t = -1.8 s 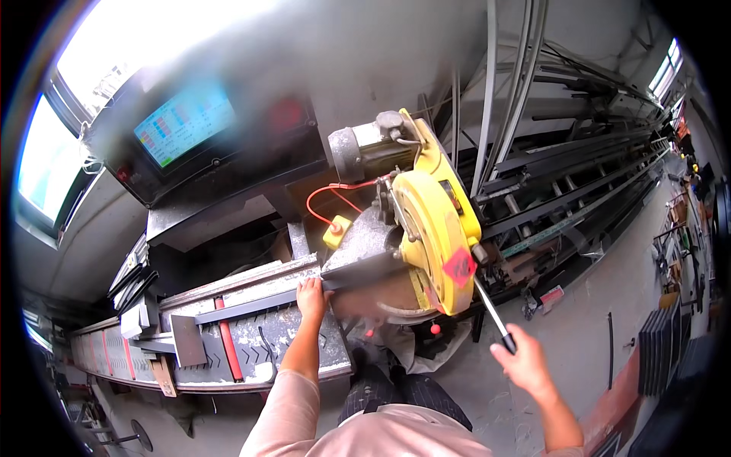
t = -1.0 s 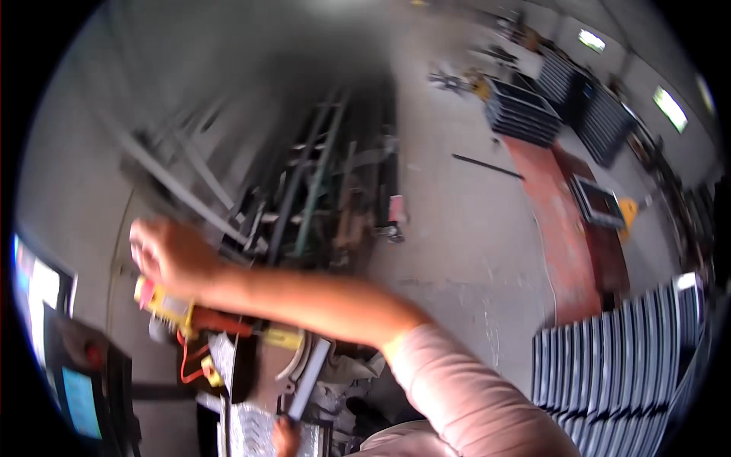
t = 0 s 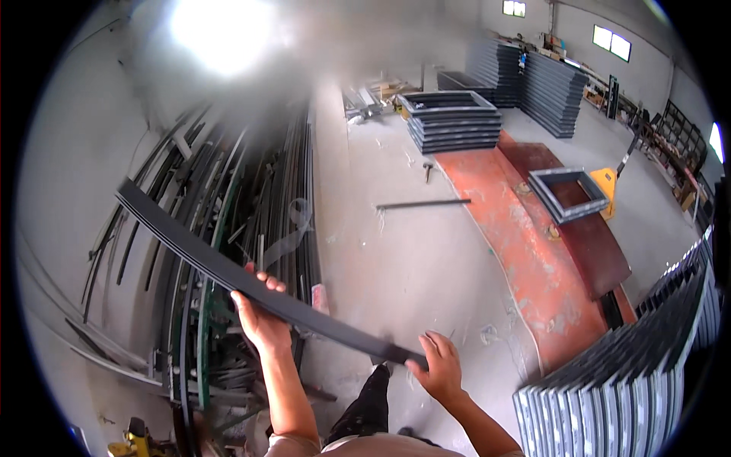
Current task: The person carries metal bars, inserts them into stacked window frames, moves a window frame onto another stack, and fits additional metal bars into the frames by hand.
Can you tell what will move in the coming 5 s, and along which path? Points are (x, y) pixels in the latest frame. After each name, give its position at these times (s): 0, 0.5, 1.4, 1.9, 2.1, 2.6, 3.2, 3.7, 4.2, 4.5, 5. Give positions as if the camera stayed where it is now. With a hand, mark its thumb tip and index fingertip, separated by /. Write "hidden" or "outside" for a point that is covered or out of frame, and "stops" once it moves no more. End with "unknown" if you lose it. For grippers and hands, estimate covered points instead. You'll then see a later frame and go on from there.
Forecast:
dark gray metal bar: (260, 295) (366, 187) (385, 106) (380, 102) (384, 90) (389, 64) (429, 77) (444, 98) (443, 99) (441, 99) (433, 102)
dark gray metal bar: (260, 290) (363, 181) (317, 88) (393, 92) (392, 85) (379, 62) (413, 67) (414, 85) (415, 88) (414, 90) (409, 93)
left hand: (232, 294)/(250, 266) (378, 193)/(388, 199) (330, 91)/(328, 92) (374, 102)/(372, 101) (371, 91)/(369, 89) (374, 73)/(372, 73) (411, 71)/(411, 72) (408, 88)/(408, 89) (408, 90)/(408, 91) stops
right hand: (416, 358)/(424, 343) (414, 260)/(421, 267) (409, 122)/(416, 120) (404, 97)/(404, 96) (405, 83)/(406, 82) (387, 72)/(391, 68) (406, 86)/(406, 88) (420, 100)/(418, 103) stops

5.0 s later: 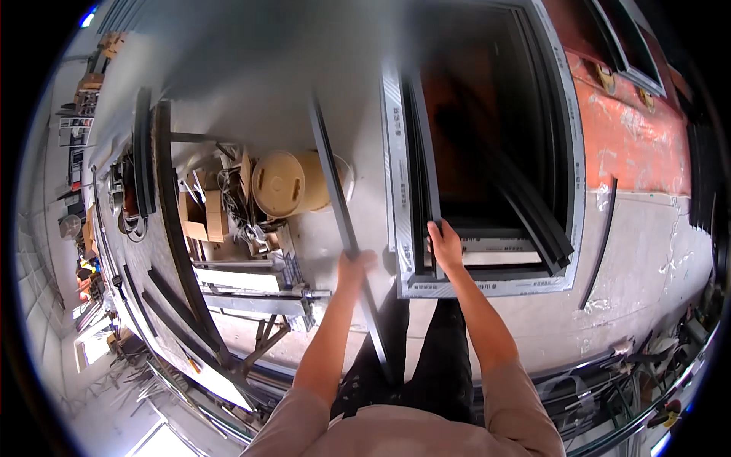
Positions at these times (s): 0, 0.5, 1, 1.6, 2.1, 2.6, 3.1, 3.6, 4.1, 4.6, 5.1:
dark gray metal bar: (429, 160) (427, 172) (443, 176) (421, 178) (418, 167) (413, 143) (405, 118) (405, 118) (405, 118) (405, 118) hidden
dark gray metal bar: (347, 234) (381, 219) (387, 215) (389, 215) (387, 210) (417, 167) (449, 159) (388, 143) (432, 156) (489, 203) (545, 144)
left hand: (369, 253)/(364, 254) (397, 226)/(388, 222) (403, 220)/(389, 219) (405, 221)/(393, 217) (404, 223)/(390, 220) (424, 180)/(406, 176) (413, 190)/(390, 185) (434, 223)/(410, 217) (423, 223)/(410, 219) (437, 243)/(400, 227) (413, 272)/(408, 269)
right hand: (431, 224)/(429, 227) (426, 226)/(426, 227) (449, 224)/(448, 230) (424, 228)/(421, 225) (416, 236)/(424, 231) (419, 237)/(421, 228) (441, 206)/(445, 199) (373, 138)/(383, 128) (416, 105)/(417, 110) (481, 161)/(481, 168) (582, 231)/(574, 215)

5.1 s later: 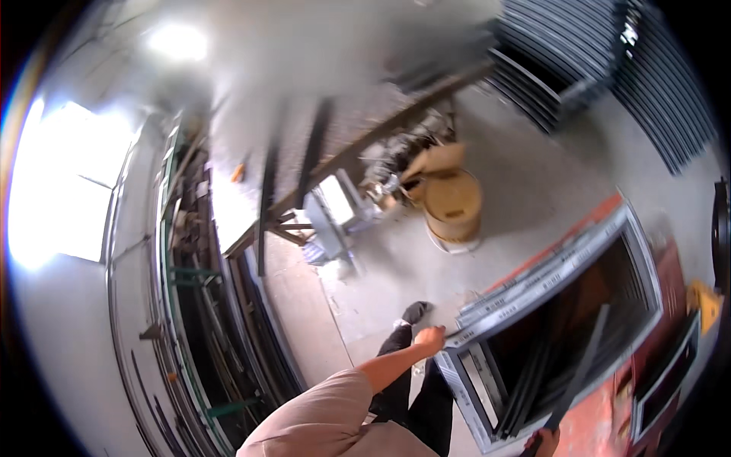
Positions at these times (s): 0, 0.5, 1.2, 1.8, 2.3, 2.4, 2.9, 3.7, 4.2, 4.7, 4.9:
dark gray metal bar: (583, 371) (591, 114) (244, 180) (263, 175) stops
gray window frame with white protective film: (554, 337) (554, 337) (554, 337) (554, 337) (554, 337) (554, 337) (553, 331) (563, 434) (601, 452) (647, 420) (656, 414)
left hand: (439, 339)/(437, 334) (442, 386)/(449, 343) (256, 244)/(249, 245) (281, 241)/(271, 228) (436, 331)/(434, 318) (456, 324)/(452, 313) (484, 271)/(473, 274) (496, 407)/(478, 401) (582, 430)/(567, 429) (653, 381)/(643, 382) (668, 372)/(659, 374)
right hand: (543, 425)/(546, 415) (476, 324)/(499, 301) (344, 345)/(346, 339) (376, 402)/(384, 397) (486, 441)/(492, 441) (503, 439)/(509, 440) (542, 398)/(550, 408) outside outside unknown

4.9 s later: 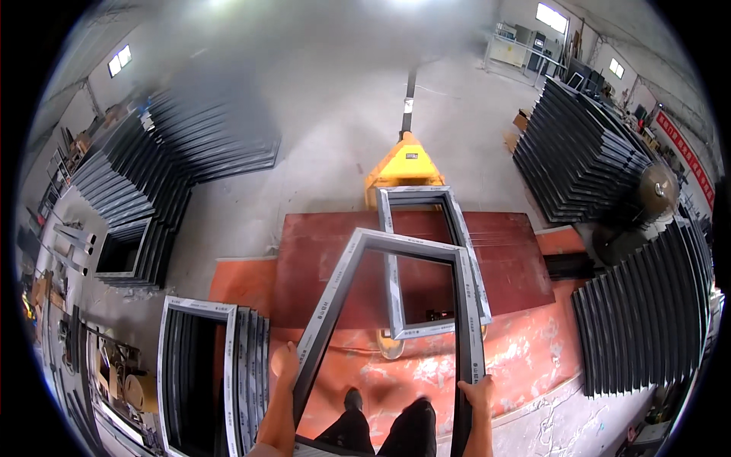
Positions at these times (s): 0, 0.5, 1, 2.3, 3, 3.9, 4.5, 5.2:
gray window frame with white protective film: (391, 348) (436, 249) (436, 240) (409, 270) stops
left hand: (289, 341)/(291, 353) (356, 257)/(354, 270) (368, 256)/(366, 270) (420, 449)/(423, 450) outside outside outside outside
right hand: (460, 385)/(483, 382) (491, 269)/(503, 267) (486, 250)/(496, 248) (434, 337)/(439, 337) (362, 397)/(366, 397) (249, 444)/(254, 445) outside outside

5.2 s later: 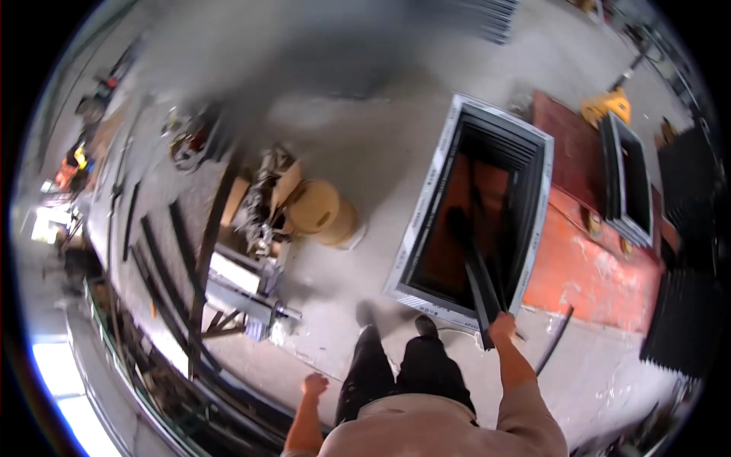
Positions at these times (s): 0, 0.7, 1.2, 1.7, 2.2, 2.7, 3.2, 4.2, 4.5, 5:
dark gray metal bar: (477, 286) (470, 278) (487, 230) (449, 190) (428, 214) (423, 223) (434, 208) (420, 217) (413, 220) (413, 217)
left hand: (316, 373)/(322, 375) (362, 311)/(363, 315) (380, 257)/(376, 257) (402, 199)/(396, 201) (432, 193)/(410, 183) (427, 199)/(408, 179) (434, 196)/(408, 177) (427, 196)/(407, 176) (419, 192)/(405, 175) (426, 191)/(410, 180)
right hand: (497, 320)/(501, 318) (457, 332)/(464, 330) (448, 333)/(449, 340) (421, 261)/(418, 267) (405, 256)/(405, 262) (398, 255)/(401, 263) (412, 260)/(411, 261) (401, 249)/(399, 257) stops

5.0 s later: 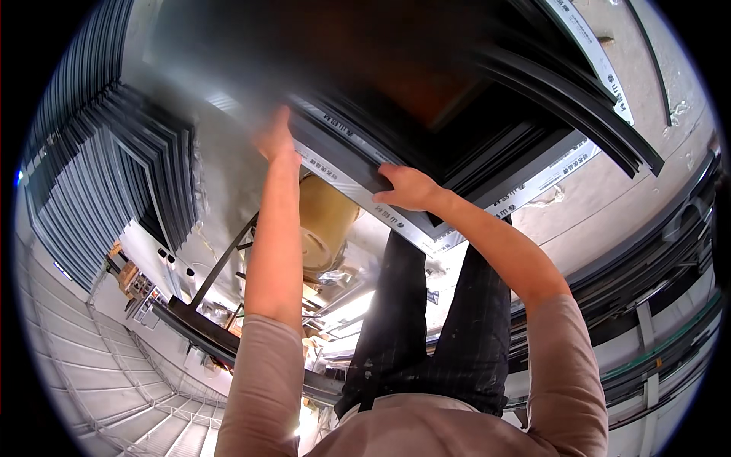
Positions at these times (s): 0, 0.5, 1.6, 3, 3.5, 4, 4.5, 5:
dark gray metal bar: (326, 146) (299, 127) (321, 142) (274, 123) stops
dark gray metal bar: (577, 97) (577, 97) hidden (474, 124) (455, 89) (448, 3) outside outside
dark gray metal bar: (571, 103) (571, 103) hidden (474, 152) (467, 138) (459, 130) stops
dark gray metal bar: (560, 110) (560, 110) hidden (458, 153) (425, 161) stops
left hand: (286, 103)/(268, 120) (224, 72)/(223, 89) (331, 136)/(327, 143) (344, 146)/(311, 170) (343, 142)/(312, 166) (342, 51)/(325, 12) outside outside
right hand: (374, 195)/(385, 179) (377, 198)/(383, 178) (419, 222)/(433, 209) (499, 188)/(512, 136) (481, 129)/(492, 115) unknown

